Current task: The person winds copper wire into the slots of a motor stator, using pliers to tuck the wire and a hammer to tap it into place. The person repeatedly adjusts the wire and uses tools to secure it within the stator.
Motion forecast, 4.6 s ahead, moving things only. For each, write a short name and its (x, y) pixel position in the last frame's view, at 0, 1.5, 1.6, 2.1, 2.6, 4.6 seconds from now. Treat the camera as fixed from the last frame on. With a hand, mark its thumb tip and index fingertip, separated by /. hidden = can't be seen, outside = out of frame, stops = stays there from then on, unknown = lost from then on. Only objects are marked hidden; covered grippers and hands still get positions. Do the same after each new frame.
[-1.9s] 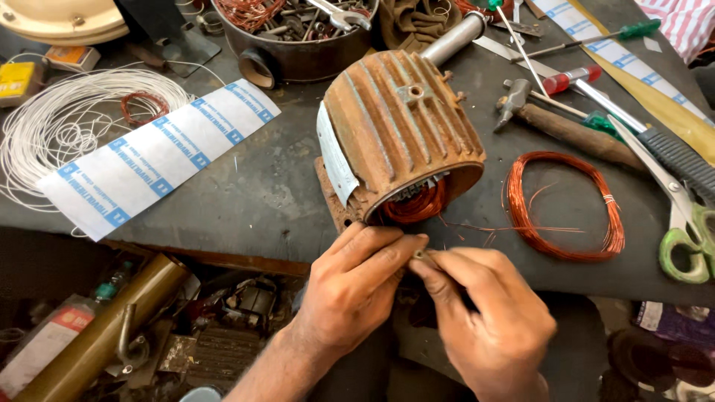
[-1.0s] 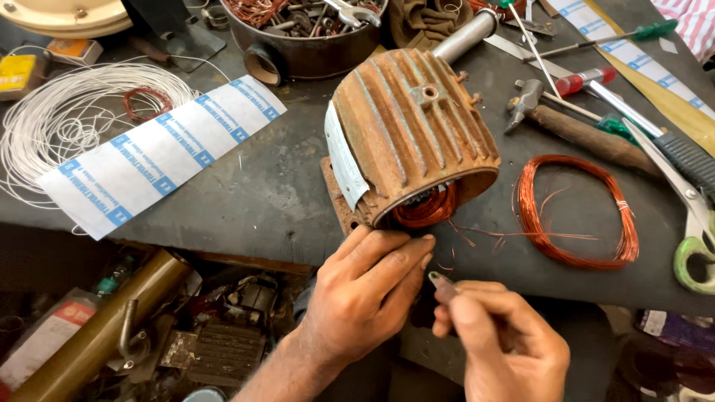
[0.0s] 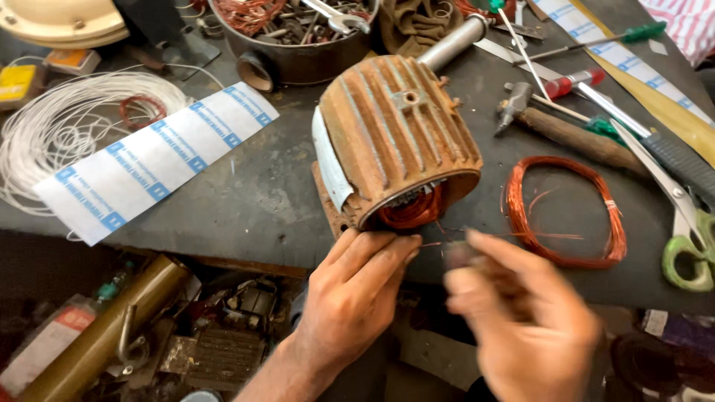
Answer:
small green-handled scraping knife: (458, 259) (436, 310) (438, 308) (416, 296) (425, 306) (489, 143)
copper lead wire of the stator winding: (431, 245) hidden hidden hidden hidden (444, 268)
left hand: (408, 258)/(413, 241) (395, 277)/(414, 257) (395, 276)/(414, 257) (393, 269)/(415, 253) (395, 274)/(409, 259) (424, 268)/(424, 254)
right hand: (458, 261)/(474, 223) (431, 277)/(426, 288) (429, 279)/(428, 296) (420, 297)/(439, 263) (421, 281)/(419, 296) unknown

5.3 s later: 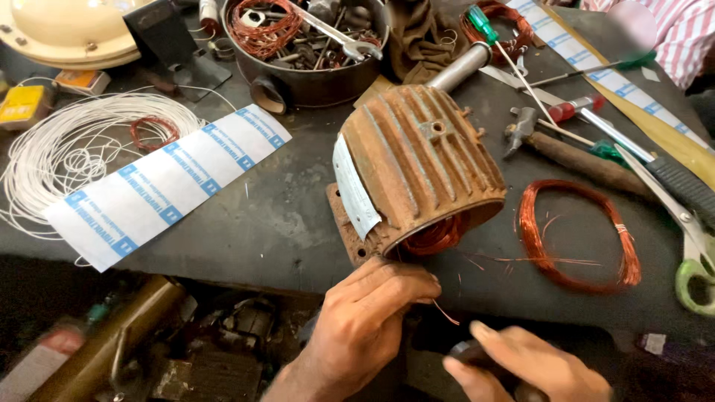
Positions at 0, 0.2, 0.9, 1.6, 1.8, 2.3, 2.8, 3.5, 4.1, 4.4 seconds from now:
wide dark hacksaw blade: (492, 366) (477, 310) (507, 341) (473, 351) (483, 347) (440, 294) (427, 285) (496, 340) (438, 300) (493, 358)
copper lead wire of the stator winding: (445, 313) (442, 311) (449, 312) (448, 311) (446, 310) (443, 284) (439, 260) (466, 297) (451, 274) (467, 295)
left hand: (407, 294)/(430, 287) (405, 297)/(427, 288) (411, 295)/(433, 287) (407, 297)/(432, 289) (414, 292)/(433, 287) (426, 299)/(436, 291) (411, 285)/(430, 268) (418, 297)/(446, 277) (419, 292)/(444, 275) (413, 293)/(445, 278)
right hand: (446, 337)/(467, 300) (445, 319)/(480, 279) (449, 331)/(488, 293) (444, 343)/(476, 319) (481, 364)/(498, 326) (416, 288)/(425, 253) (430, 309)/(434, 285) (493, 352)/(485, 309) (452, 338)/(448, 297) (502, 355)/(485, 316)

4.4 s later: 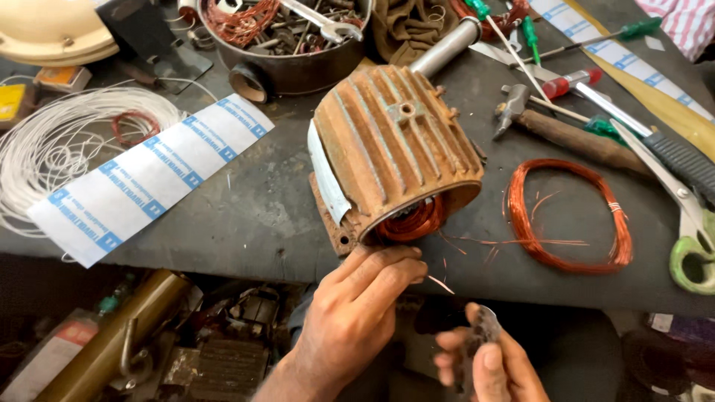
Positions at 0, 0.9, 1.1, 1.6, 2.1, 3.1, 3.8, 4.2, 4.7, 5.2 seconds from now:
wide dark hacksaw blade: (478, 346) (430, 281) (454, 358) (422, 317) (485, 374) (483, 368) (429, 318) (419, 324) (422, 324) (431, 336)
copper lead wire of the stator winding: (440, 285) (431, 297) (426, 297) (413, 261) (418, 299) (423, 306) hidden hidden hidden (432, 297)
left hand: (388, 284)/(416, 268) (384, 283)/(406, 272) (391, 280)/(406, 272) (389, 270)/(399, 266) (382, 290)/(399, 278) (373, 295)/(400, 282) (389, 284)/(411, 269) (395, 289)/(409, 271) (394, 291)/(411, 271) (384, 289)/(409, 271)
right hand: (486, 343)/(471, 304) (407, 305)/(451, 272) (431, 348)/(461, 314) (433, 344)/(447, 266) (448, 364)/(450, 312) (473, 360)/(475, 316) (438, 294)/(459, 262) (426, 299)/(446, 267) (427, 311)/(451, 276) (435, 357)/(460, 297)

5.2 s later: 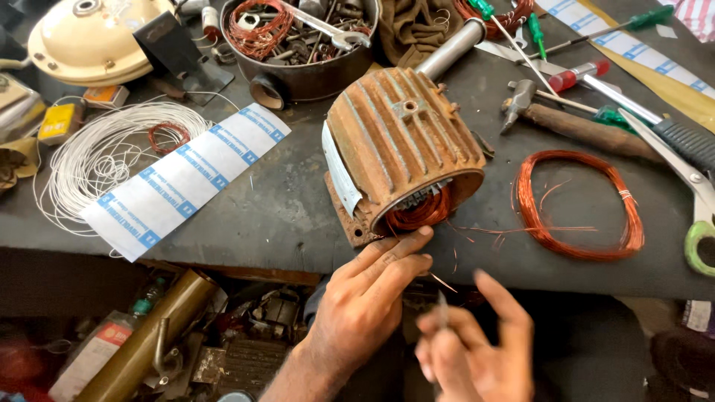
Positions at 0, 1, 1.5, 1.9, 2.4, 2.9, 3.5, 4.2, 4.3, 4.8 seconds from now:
wide dark hacksaw blade: (442, 322) (531, 340) (547, 304) (462, 352) (454, 360) (566, 288) (453, 301) (440, 314) (467, 337) (489, 344)
copper lead wire of the stator winding: (442, 281) (394, 239) (407, 268) (419, 293) (420, 297) (418, 279) (427, 281) (415, 277) (434, 283) (436, 271)
left hand: (396, 275)/(420, 256) (385, 253)/(400, 256) (384, 272)/(394, 263) (390, 279)/(396, 269) (377, 283)/(400, 273) (377, 282)/(401, 270) (396, 277)/(404, 265) (392, 276)/(411, 264) (394, 275)/(411, 266) (413, 273)/(411, 261)
right hand: (446, 341)/(470, 285) (532, 352)/(521, 311) (417, 312)/(405, 254) (450, 360)/(425, 297) (479, 374)/(432, 321) (485, 354)/(428, 302) (444, 290)/(473, 255) (433, 294)/(465, 260) (452, 299)/(483, 270) (492, 326)/(516, 309)

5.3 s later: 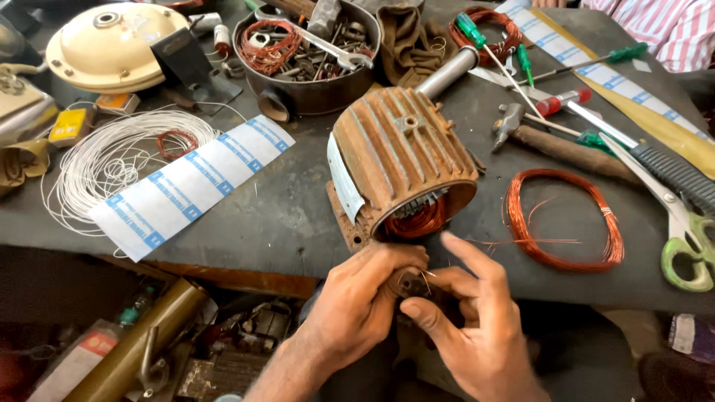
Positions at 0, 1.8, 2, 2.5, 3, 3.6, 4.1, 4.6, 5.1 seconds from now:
wide dark hacksaw blade: (425, 288) hidden (462, 289) (499, 325) (506, 334) (457, 285) (495, 302) (450, 275) (444, 265)
copper lead wire of the stator winding: (426, 277) hidden hidden (439, 273) (385, 232) (407, 273) (431, 283) (425, 269) (425, 271)
left hand: (398, 277)/(412, 260) (429, 260)/(427, 257) (422, 278)/(428, 272) (421, 270)/(424, 260) (384, 245)/(408, 247) (401, 275)/(413, 262) (408, 271)/(413, 263) (401, 273)/(408, 273) (405, 276)/(407, 271)

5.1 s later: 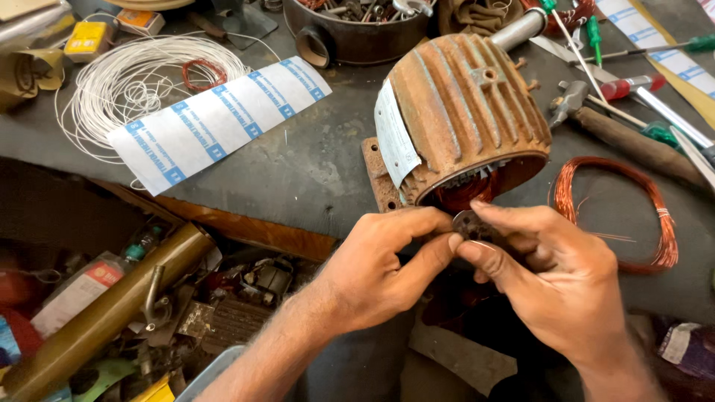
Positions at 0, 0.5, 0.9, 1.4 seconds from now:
wide dark hacksaw blade: (492, 238) (568, 297) (505, 301) (480, 265)
copper lead wire of the stator winding: (475, 240) (485, 238) (479, 223) (471, 235)
left hand: (453, 242)/(452, 238) (457, 236)/(457, 231) (454, 228)/(455, 223) (459, 240)/(461, 232)
right hand: (475, 251)/(481, 207) (567, 290)/(587, 249) (540, 278)/(547, 254) (489, 279)/(490, 248)

